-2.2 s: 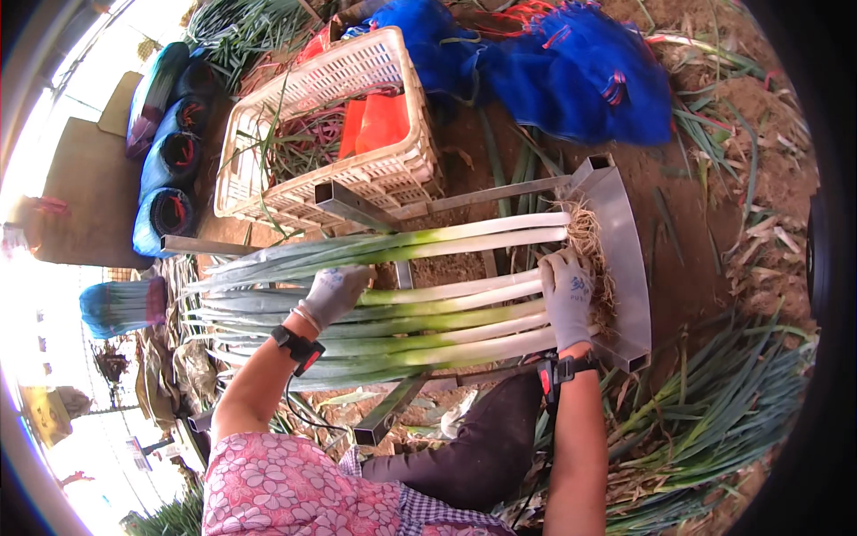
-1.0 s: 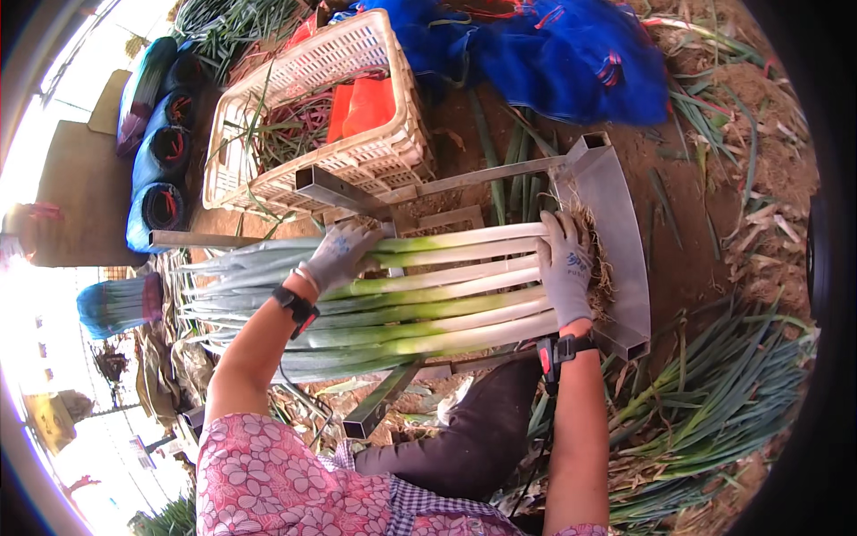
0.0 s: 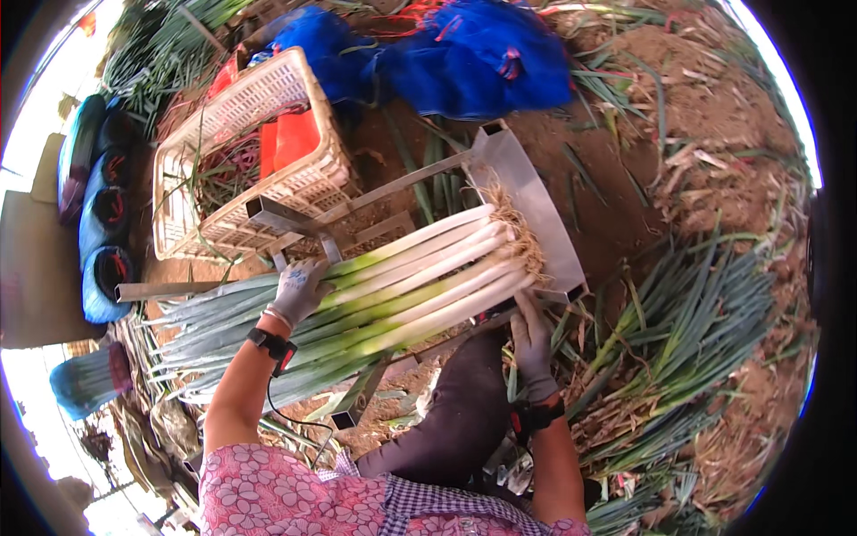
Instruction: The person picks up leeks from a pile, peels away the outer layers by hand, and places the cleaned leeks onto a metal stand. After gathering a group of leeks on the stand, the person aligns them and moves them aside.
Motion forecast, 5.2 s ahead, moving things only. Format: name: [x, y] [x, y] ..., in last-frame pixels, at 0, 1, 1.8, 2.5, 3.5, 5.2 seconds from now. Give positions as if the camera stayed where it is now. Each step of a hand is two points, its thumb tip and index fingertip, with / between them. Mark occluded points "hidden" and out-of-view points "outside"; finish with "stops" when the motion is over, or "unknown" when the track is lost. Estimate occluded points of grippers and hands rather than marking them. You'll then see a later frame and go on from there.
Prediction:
long leek with green leaves: hidden hidden [640, 371] [653, 347] [627, 392] [653, 383]
left hand: [332, 288]/[327, 266] [327, 291]/[324, 268] [491, 305]/[511, 275] [602, 435]/[604, 424] [659, 372]/[655, 367] [676, 365]/[676, 373]
right hand: [517, 315]/[519, 293] [413, 296]/[412, 256] [571, 435]/[574, 434] [600, 403]/[594, 389] [612, 411]/[624, 401] [592, 447]/[598, 435]

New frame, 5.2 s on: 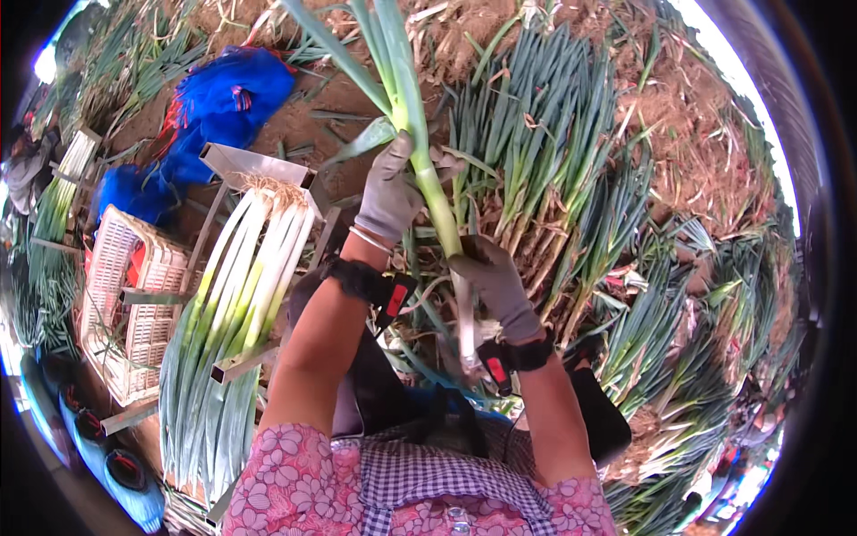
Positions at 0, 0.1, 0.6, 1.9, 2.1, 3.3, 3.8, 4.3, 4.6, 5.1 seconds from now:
long leek with green leaves: [423, 167] [428, 176] [432, 185] [433, 187] [416, 188] [446, 166] [411, 182] [412, 192] [435, 180] [586, 288]
left hand: [400, 135]/[425, 139] [434, 143]/[446, 143] [446, 166]/[458, 147] [455, 175]/[471, 156] [434, 164]/[450, 150] [483, 210]/[487, 210] [453, 208]/[452, 211] [450, 212]/[453, 212] [483, 198]/[482, 200] [612, 311]/[633, 304]
right hand: [457, 264]/[461, 252] [454, 259]/[463, 245] [448, 237]/[457, 237] [445, 245]/[459, 232] [465, 272]/[471, 265] [496, 335]/[493, 339] [554, 410]/[549, 417] [472, 314]/[472, 299] [535, 393]/[548, 364] [612, 282]/[614, 256]

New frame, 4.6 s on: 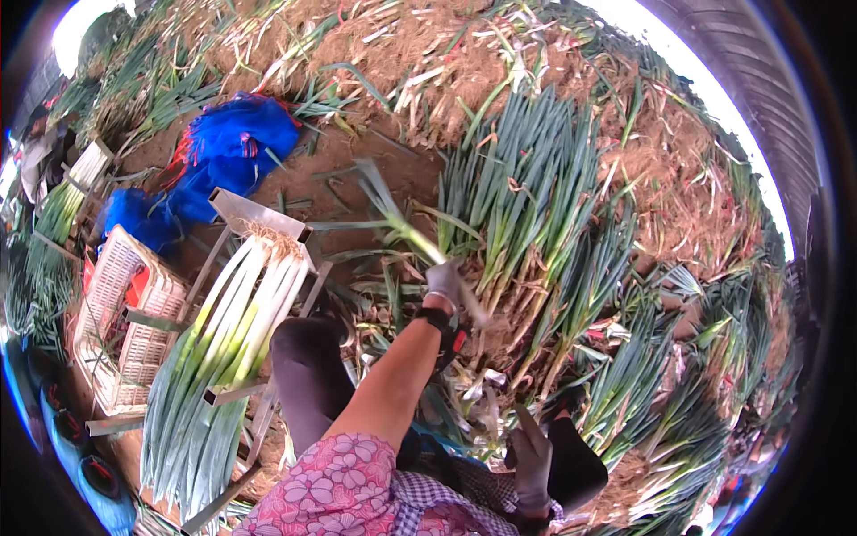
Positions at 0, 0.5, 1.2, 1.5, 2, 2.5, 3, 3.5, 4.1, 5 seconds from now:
long leek with green leaves: [419, 241] [546, 334] [601, 347] [411, 75] [136, 335] [201, 330] [199, 330] [204, 333] [195, 327] hidden
thick leek with green leaves: hidden hidden hidden hidden hidden hidden hidden hidden [563, 317] [583, 322]
left hand: [463, 258]/[462, 260] [568, 352]/[589, 345] [590, 373]/[603, 348] [447, 134]/[418, 64] [131, 352]/[125, 342] [204, 342]/[190, 332] [202, 341]/[196, 338] [204, 342]/[198, 341] [173, 336]/[164, 333] [450, 341]/[449, 328]
right hand: [508, 434]/[521, 408] [577, 328]/[579, 305] [624, 369]/[614, 304] [474, 367]/[475, 350] [450, 367]/[446, 362] [451, 394]/[447, 382] [446, 394]/[444, 389] [420, 375]/[413, 370] [440, 368]/[444, 366] [524, 376]/[539, 379]

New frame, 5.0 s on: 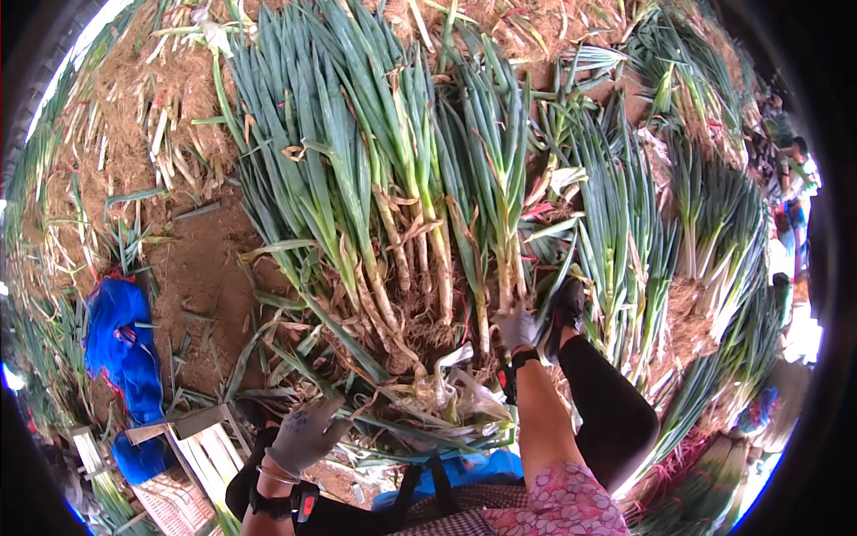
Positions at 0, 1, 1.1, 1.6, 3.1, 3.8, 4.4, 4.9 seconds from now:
thick leek with green leaves: [506, 228] [258, 412] [240, 406] [234, 424] [208, 430] [212, 427] [230, 427] [202, 459]
left hand: [347, 423]/[341, 401] [252, 363]/[266, 349] [218, 369]/[229, 356] [207, 391]/[219, 374] [170, 408]/[171, 373] [179, 405]/[178, 385] [199, 410]/[197, 392] [171, 403]/[176, 393]
right hand: [493, 315]/[514, 301] [359, 419]/[352, 393] [293, 389]/[290, 366] [374, 422]/[371, 392] [274, 449]/[248, 424] [295, 446]/[293, 428] [321, 454]/[329, 441] [392, 487]/[392, 477]

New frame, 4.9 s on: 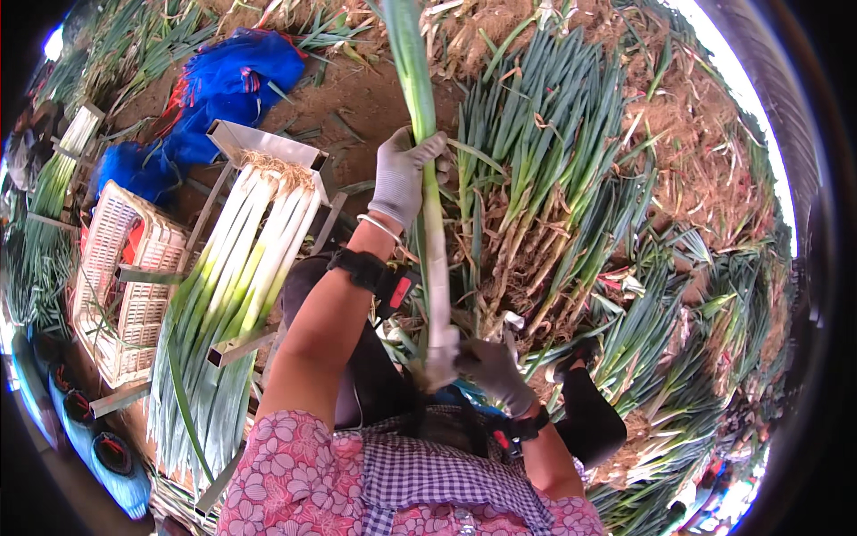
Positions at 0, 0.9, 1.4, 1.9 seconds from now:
thick leek with green leaves: [430, 188] [411, 169] [399, 176] [449, 195]
left hand: [441, 137]/[439, 138] [432, 173]/[430, 180] [428, 185]/[429, 190] [494, 199]/[498, 206]
right hand: [462, 355]/[466, 348] [492, 352]/[489, 353] [461, 303]/[464, 289] [489, 293]/[500, 267]

